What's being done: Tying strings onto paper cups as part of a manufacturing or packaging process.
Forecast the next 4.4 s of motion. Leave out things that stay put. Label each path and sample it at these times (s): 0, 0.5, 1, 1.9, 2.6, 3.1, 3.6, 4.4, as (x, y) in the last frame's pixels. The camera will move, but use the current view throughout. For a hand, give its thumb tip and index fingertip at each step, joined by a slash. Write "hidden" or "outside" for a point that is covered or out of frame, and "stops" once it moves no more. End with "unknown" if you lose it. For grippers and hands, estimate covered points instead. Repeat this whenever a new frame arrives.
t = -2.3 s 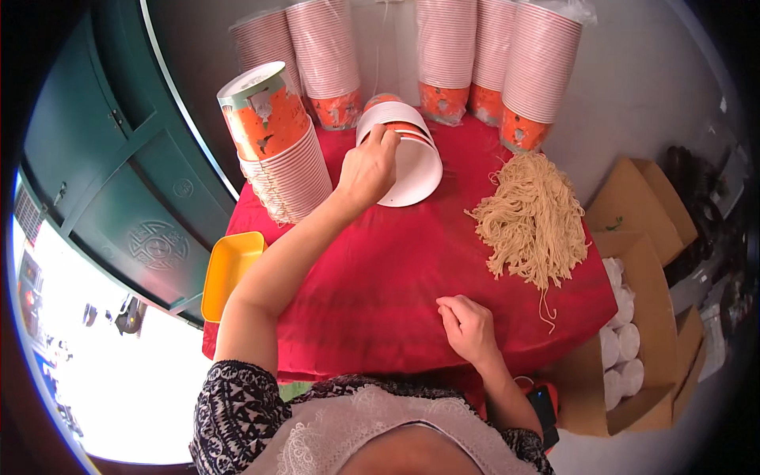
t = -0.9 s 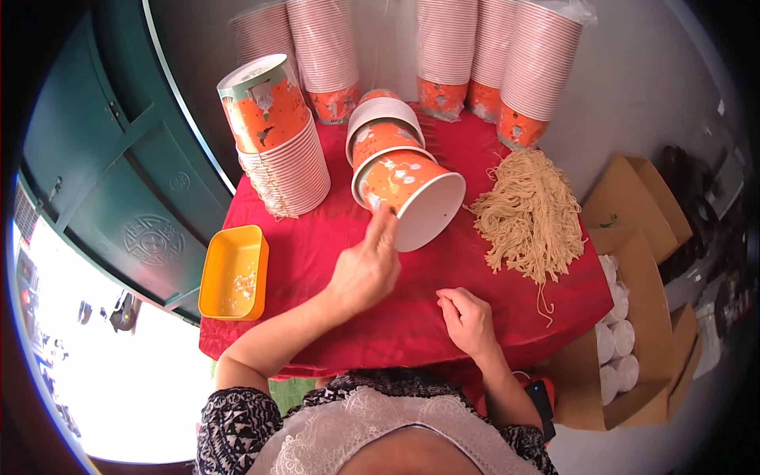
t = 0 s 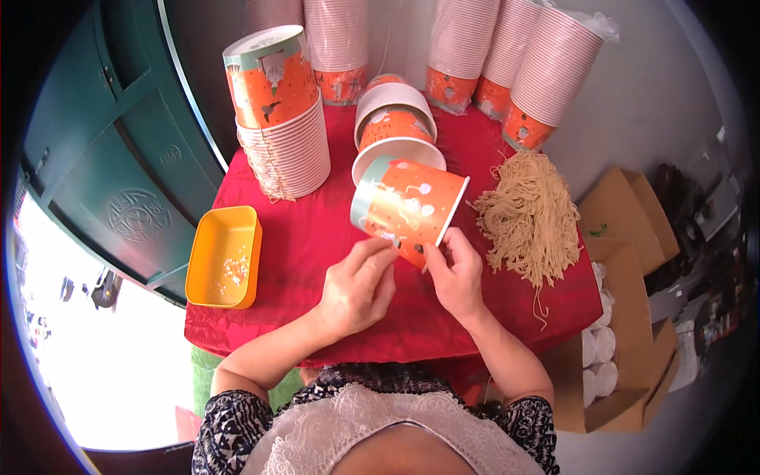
orange Halloween paper cup: (408, 207) (384, 243) (386, 236) (380, 224) (375, 234) (374, 234) stops
piece of tan twine: (537, 303) (537, 303) (537, 303) (537, 303) (537, 303) (537, 298) (466, 272) (462, 285)
left hand: (388, 269)/(394, 249) (378, 270)/(386, 251) (368, 276)/(379, 262) (354, 273)/(360, 262) (345, 276)/(344, 268) (359, 289)/(357, 276) (375, 314)/(377, 293) (393, 307)/(390, 305)
right hand: (428, 245)/(427, 243) (418, 282)/(411, 273) (420, 285)/(416, 270) (415, 290)/(417, 273) (554, 314)/(555, 313) (554, 296)/(556, 298) (408, 303)/(409, 286) (399, 314)/(405, 313)

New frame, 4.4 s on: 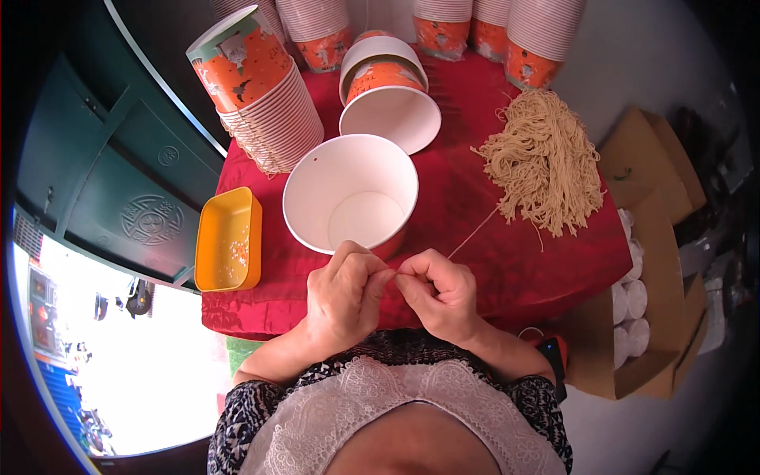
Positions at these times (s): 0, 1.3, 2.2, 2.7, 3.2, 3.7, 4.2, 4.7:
piece of tan twine: (465, 240) (468, 234) (464, 233) (483, 212) stops
left hand: (387, 271)/(381, 269) (366, 229)/(377, 205) (387, 223)/(382, 234) (399, 227)/(397, 228) (399, 220)/(393, 223) (398, 216)/(393, 218) (401, 225)/(393, 220) (390, 217)/(386, 209)
right hand: (395, 278)/(401, 277) (401, 238)/(408, 246) (400, 246)/(401, 245) (425, 217)/(417, 213) (417, 224)/(418, 204) (410, 228)/(415, 221) (414, 214)/(412, 201) (414, 215)/(409, 201)

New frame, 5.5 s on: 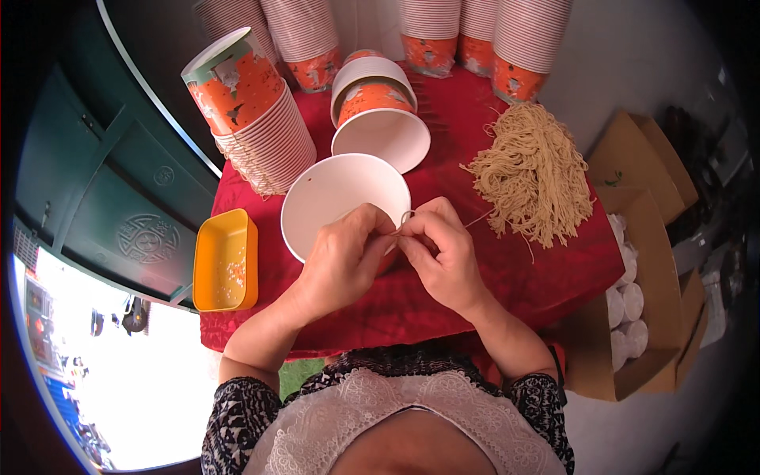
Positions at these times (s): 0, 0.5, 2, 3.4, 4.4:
piece of tan twine: (470, 223) (449, 242) (462, 235) (467, 237) (452, 233)
left hand: (386, 240)/(380, 234) (376, 226)/(373, 229) (377, 249)/(379, 243) (377, 243)/(382, 239) (349, 241)/(357, 240)
right hand: (402, 241)/(404, 235) (413, 254)/(412, 253) (397, 234)/(401, 229) (410, 235)/(412, 229) (463, 226)/(460, 228)

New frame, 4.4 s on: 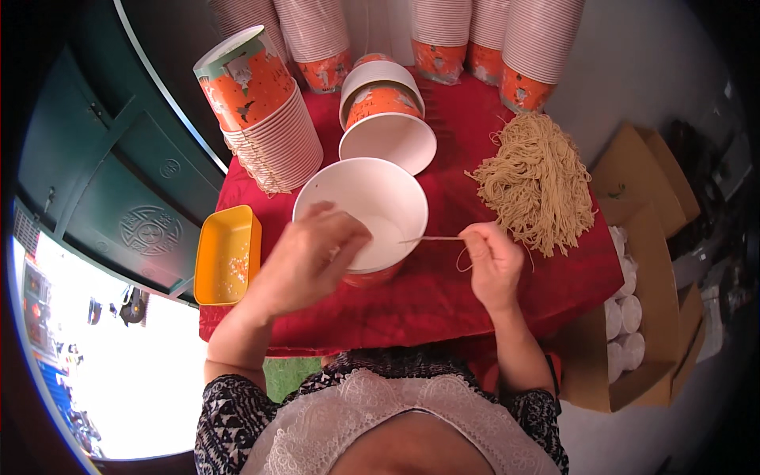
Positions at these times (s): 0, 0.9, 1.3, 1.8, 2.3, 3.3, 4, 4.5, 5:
orange Halloween paper cup: (361, 220) (345, 219) (343, 227) stops
piece of tan twine: (456, 239) (441, 214) (439, 226) (427, 219) (397, 216) (386, 213) stops
left hand: (354, 242)/(362, 241) (346, 274)/(349, 265) (421, 328)/(416, 308) (418, 310)/(413, 308) (388, 314)/(389, 312) (323, 265)/(325, 270) (372, 264)/(374, 260) (369, 262)/(354, 268) (382, 260)/(375, 270)
right hand: (467, 232)/(464, 234) (531, 247)/(506, 259) (519, 239)/(498, 259) (467, 262)/(454, 256) (407, 313)/(414, 309) (398, 274)/(407, 285) (388, 268)/(397, 274) (391, 272)/(394, 270) (396, 272)/(397, 262)

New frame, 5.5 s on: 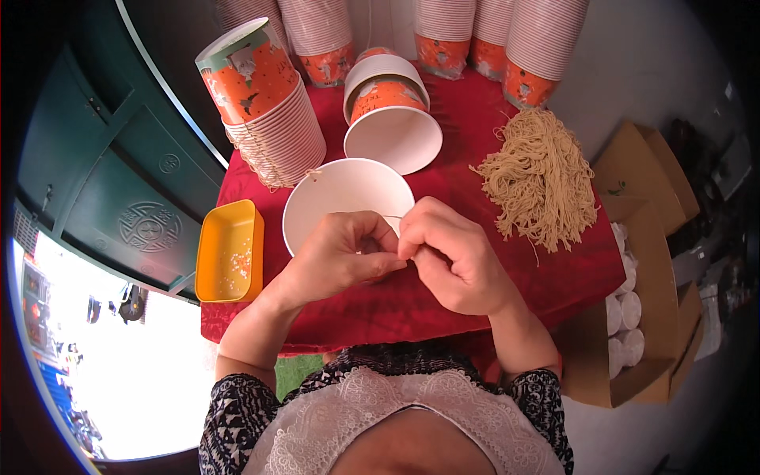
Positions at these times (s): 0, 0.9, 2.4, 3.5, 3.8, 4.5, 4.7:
left hand: (398, 258)/(393, 257) (391, 250)/(384, 247) (387, 258)/(381, 252) (385, 253)/(376, 247) (381, 250)/(376, 249) (373, 243)/(369, 241) (375, 247)/(370, 240)
right hand: (420, 250)/(412, 252) (403, 244)/(403, 236) (402, 242)/(405, 237) (400, 250)/(401, 243) (400, 254)/(405, 251) (407, 261)/(410, 259) (405, 256)/(411, 254)

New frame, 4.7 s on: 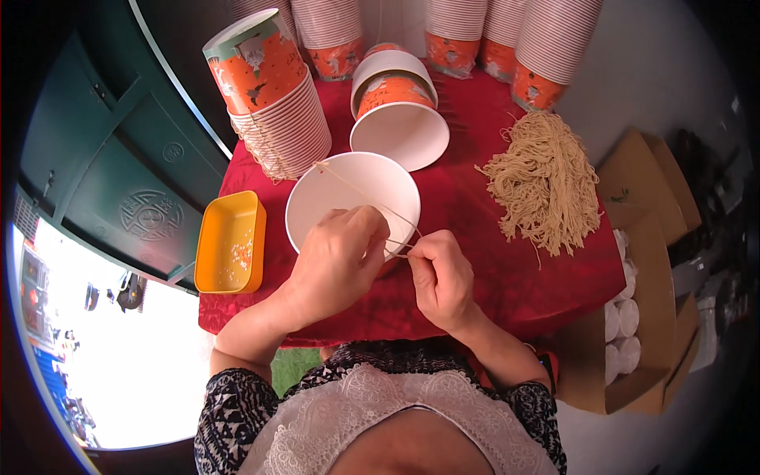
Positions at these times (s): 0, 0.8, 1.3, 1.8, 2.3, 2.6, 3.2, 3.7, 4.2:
orange Halloween paper cup: (354, 214) (354, 214) (354, 214) (354, 214) (354, 214) (354, 214) (353, 212) (368, 178) (312, 170)
piece of tan twine: (387, 208) (374, 205) (375, 205) (374, 206) (384, 207) (390, 199) (388, 195) (404, 196) (407, 243)
left hand: (379, 243)/(375, 236) (384, 258)/(383, 248) (381, 248)/(386, 242) (380, 256)/(384, 248) (375, 255)/(376, 255) (373, 259)/(372, 260) (367, 259)/(371, 255) (305, 283)/(301, 282) (252, 249)/(255, 249)
right hand: (409, 253)/(415, 251) (398, 250)/(401, 245) (397, 256)/(399, 249) (398, 252)/(398, 256) (406, 251)/(410, 246) (406, 250)/(416, 250) (413, 245)/(423, 238) (427, 235)/(436, 223) (404, 258)/(408, 228)

